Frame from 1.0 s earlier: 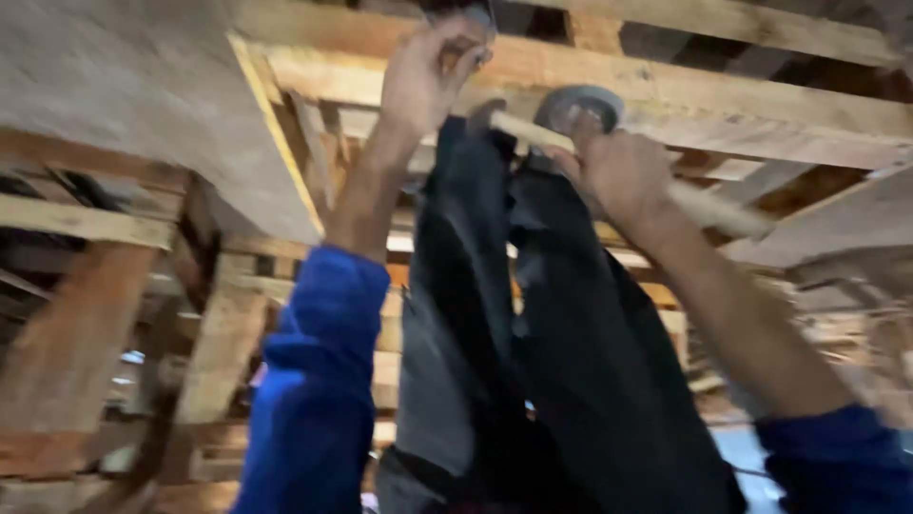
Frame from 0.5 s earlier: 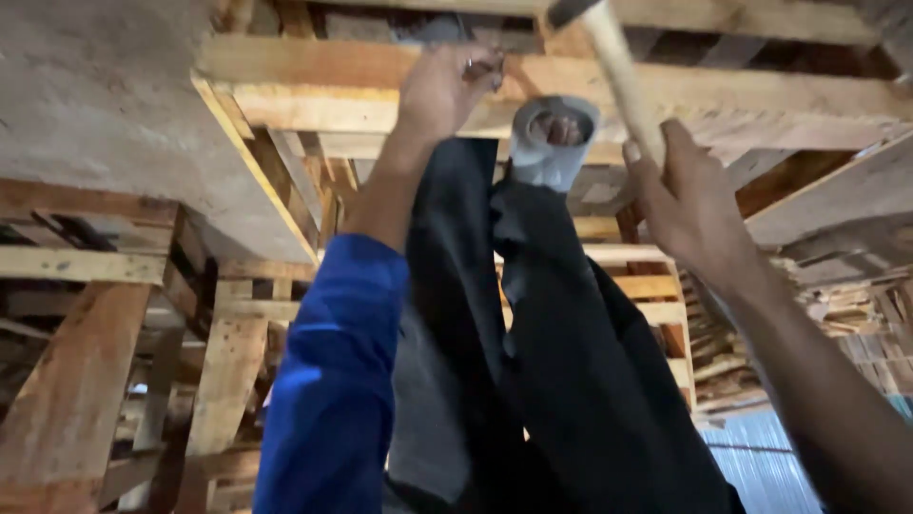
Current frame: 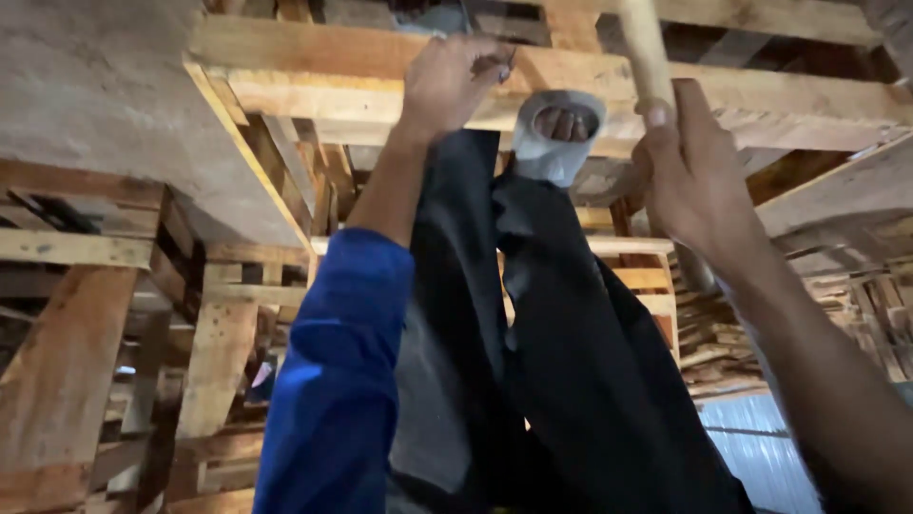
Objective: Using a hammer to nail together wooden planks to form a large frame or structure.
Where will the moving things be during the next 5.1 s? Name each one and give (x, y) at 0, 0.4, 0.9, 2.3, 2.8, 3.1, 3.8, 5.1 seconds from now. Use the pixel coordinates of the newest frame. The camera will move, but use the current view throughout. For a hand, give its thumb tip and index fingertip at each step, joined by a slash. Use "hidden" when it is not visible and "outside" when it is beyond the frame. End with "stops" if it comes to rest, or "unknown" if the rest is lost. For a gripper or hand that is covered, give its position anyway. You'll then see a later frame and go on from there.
hammer with wooden handle: (646, 64) (586, 80) hidden (719, 171) (847, 165) (845, 139) outside outside
left hand: (505, 71)/(505, 54) (506, 70)/(502, 59) (437, 74)/(422, 38) (508, 174)/(521, 181) (827, 263)/(816, 255) outside (910, 46)/(910, 31) (834, 86)/(808, 54)
right hand: (651, 109)/(645, 123) (643, 126)/(643, 154) (727, 79)/(714, 97) (723, 216)/(697, 241) (846, 206)/(840, 219) (841, 195)/(834, 203) outside/(901, 244) outside

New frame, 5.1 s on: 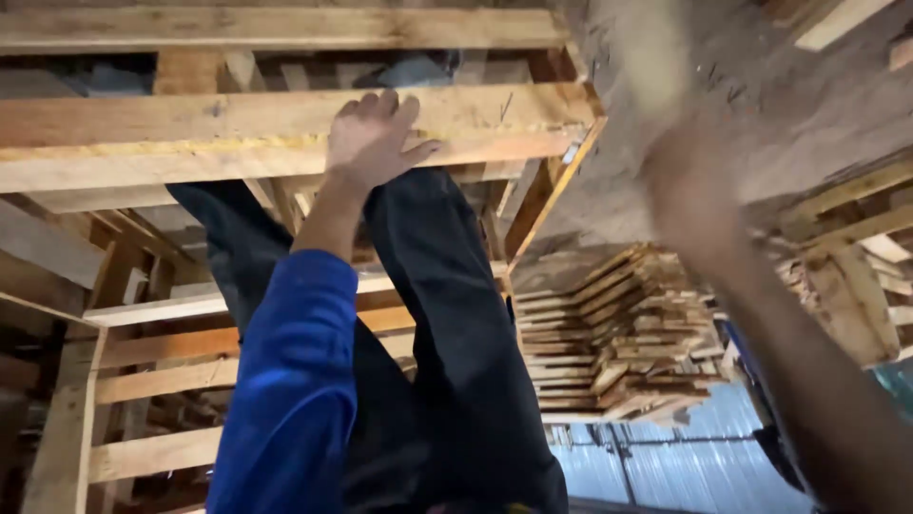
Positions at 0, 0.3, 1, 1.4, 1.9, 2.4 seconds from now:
hammer with wooden handle: (653, 57) (661, 63) (678, 76) (566, 155) (506, 165) (512, 166)
left hand: (436, 130)/(410, 105) (439, 151)/(417, 128) (409, 110)/(394, 78) (346, 74)/(348, 72) (437, 98)/(466, 102) (415, 117)/(412, 111)
right hand: (635, 168)/(640, 177) (667, 221)/(672, 192) (601, 174)/(600, 187) (582, 197)/(590, 219) (529, 213)/(534, 233) (531, 213)/(530, 240)

